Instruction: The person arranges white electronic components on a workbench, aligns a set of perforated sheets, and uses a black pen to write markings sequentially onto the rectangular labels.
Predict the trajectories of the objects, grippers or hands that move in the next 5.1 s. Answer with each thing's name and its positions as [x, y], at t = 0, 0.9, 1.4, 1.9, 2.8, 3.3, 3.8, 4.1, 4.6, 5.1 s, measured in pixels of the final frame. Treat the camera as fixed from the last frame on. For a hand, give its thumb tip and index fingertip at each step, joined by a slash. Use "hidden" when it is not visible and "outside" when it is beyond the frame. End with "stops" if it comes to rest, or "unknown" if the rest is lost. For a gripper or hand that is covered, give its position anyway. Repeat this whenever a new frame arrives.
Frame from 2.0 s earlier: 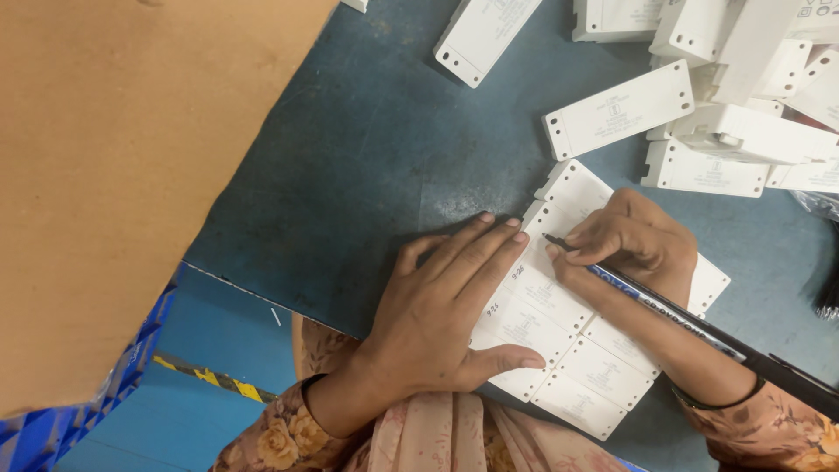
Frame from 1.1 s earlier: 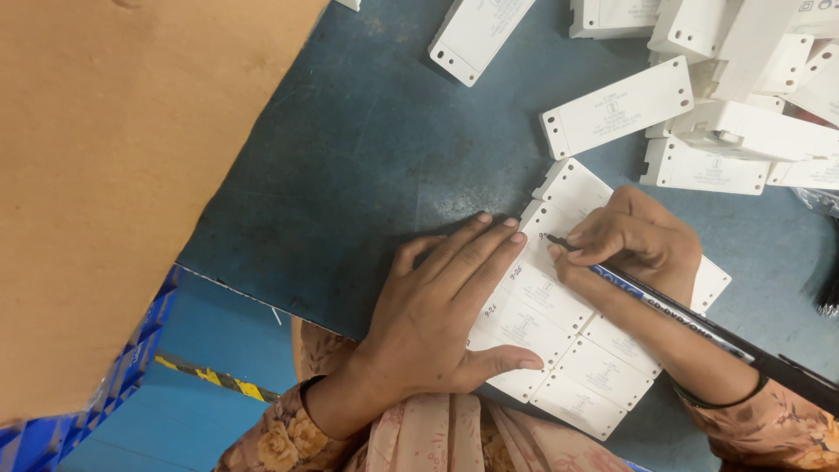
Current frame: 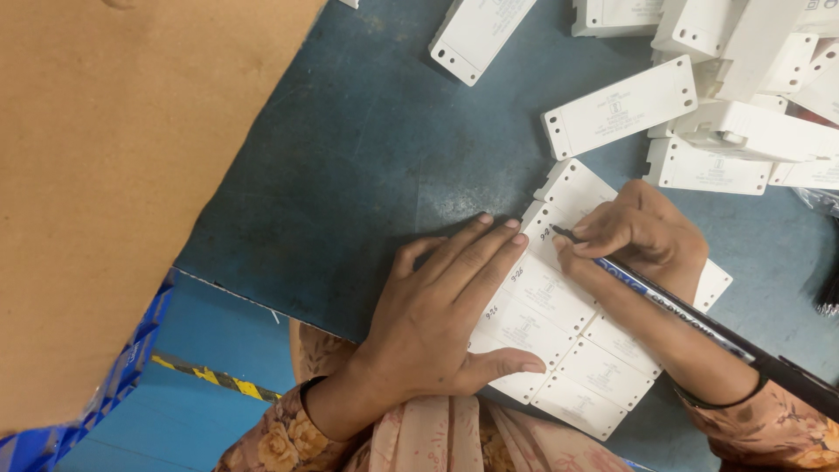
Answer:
black marker pen: [709, 328] [735, 287] [729, 281] [734, 283] [739, 282] [741, 284] [803, 307] outside outside outside
left hand: [541, 367]/[512, 237] [566, 320]/[539, 195] [563, 321]/[536, 196] [561, 325]/[535, 199] [563, 325]/[537, 198] [562, 324]/[537, 197] [563, 317]/[547, 195] [545, 452]/[547, 436] [522, 405]/[539, 404] [525, 405]/[540, 405]
right hand: [565, 250]/[583, 258] [584, 215]/[609, 224] [583, 215]/[609, 224] [587, 216]/[612, 225] [589, 211]/[613, 220] [591, 210]/[614, 218] [659, 225]/[693, 239] [585, 417]/[609, 433] [564, 412]/[588, 420] [564, 411]/[587, 419]

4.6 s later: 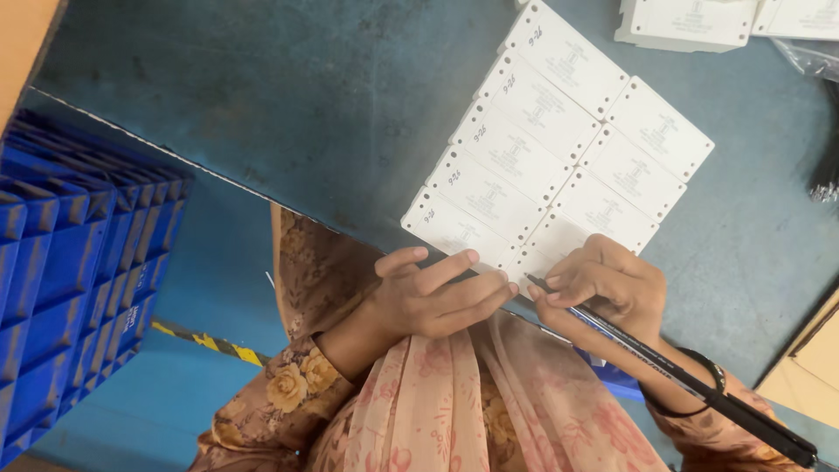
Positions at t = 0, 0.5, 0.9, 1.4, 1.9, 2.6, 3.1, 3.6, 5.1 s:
black marker pen: [673, 370] [671, 370] [672, 368] [680, 371] [675, 367] [677, 364] [697, 351] [704, 340] [701, 329]
left hand: [492, 288]/[509, 285] [495, 288]/[510, 287] [496, 289]/[510, 286] [500, 289]/[509, 286] [498, 291]/[513, 286] [497, 290]/[512, 287] [505, 299]/[516, 286] [535, 326]/[528, 254] [530, 324]/[525, 257]
right hand: [538, 299]/[561, 301] [538, 299]/[560, 301] [538, 297]/[561, 299] [543, 296]/[566, 302] [542, 292]/[564, 296] [544, 287]/[569, 294] [560, 289]/[582, 295] [561, 269]/[584, 267] [567, 262]/[594, 268]

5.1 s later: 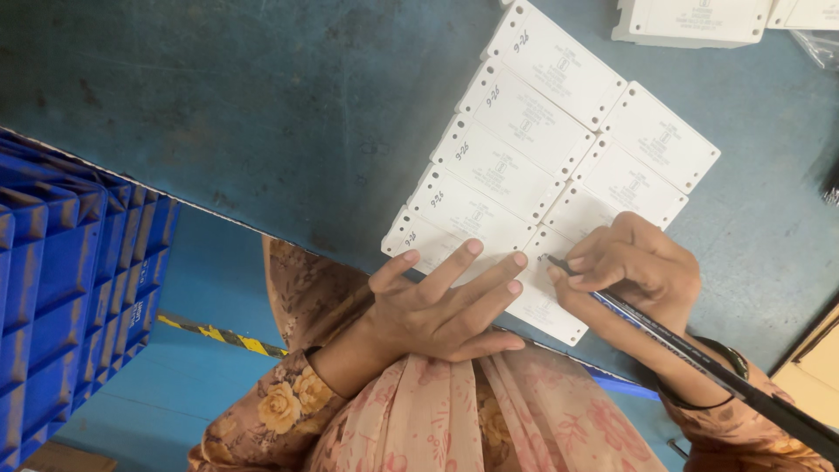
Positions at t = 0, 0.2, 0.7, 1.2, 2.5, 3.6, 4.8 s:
black marker pen: [697, 358] [696, 359] [702, 361] [699, 359] [725, 318] [731, 313] [736, 317]
left hand: [519, 347]/[513, 280] [519, 347]/[513, 278] [518, 347]/[512, 280] [525, 347]/[511, 279] [567, 336]/[547, 230] [563, 333]/[547, 232] [561, 333]/[548, 235]
right hand: [559, 279]/[587, 288] [558, 280]/[585, 285] [562, 278]/[589, 286] [559, 274]/[587, 285] [580, 244]/[609, 248] [585, 242]/[615, 250] [590, 234]/[620, 245]

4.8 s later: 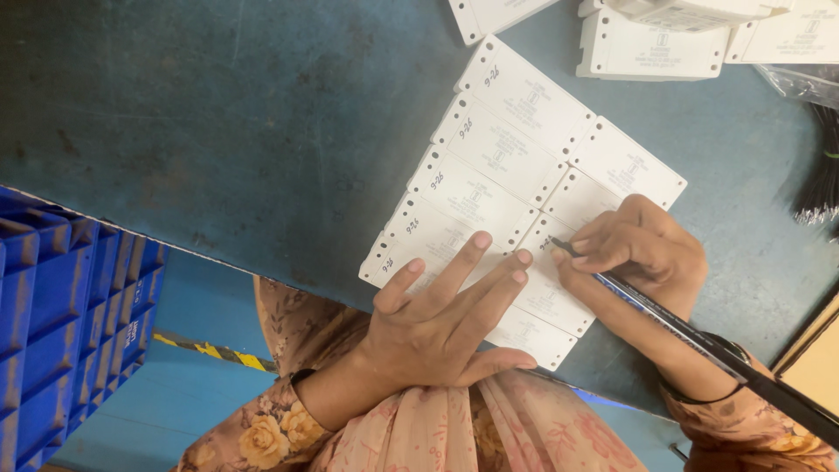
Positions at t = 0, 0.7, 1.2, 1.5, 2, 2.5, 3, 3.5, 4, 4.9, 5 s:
black marker pen: [705, 346] [765, 292] [736, 294] [735, 290] [743, 286] [741, 287] [739, 285] [743, 285] [778, 235] [766, 232] [766, 232]
left hand: [536, 363]/[520, 268] [581, 349]/[552, 215] [577, 324]/[551, 199] unknown
right hand: [566, 261]/[593, 273] [602, 224]/[634, 227] [582, 231]/[608, 229] [583, 232]/[609, 227] [587, 233]/[614, 231] [592, 227]/[617, 227] [594, 226]/[621, 228] [594, 224]/[622, 227] [613, 184]/[646, 178] [611, 189]/[640, 184] [610, 191]/[642, 185]

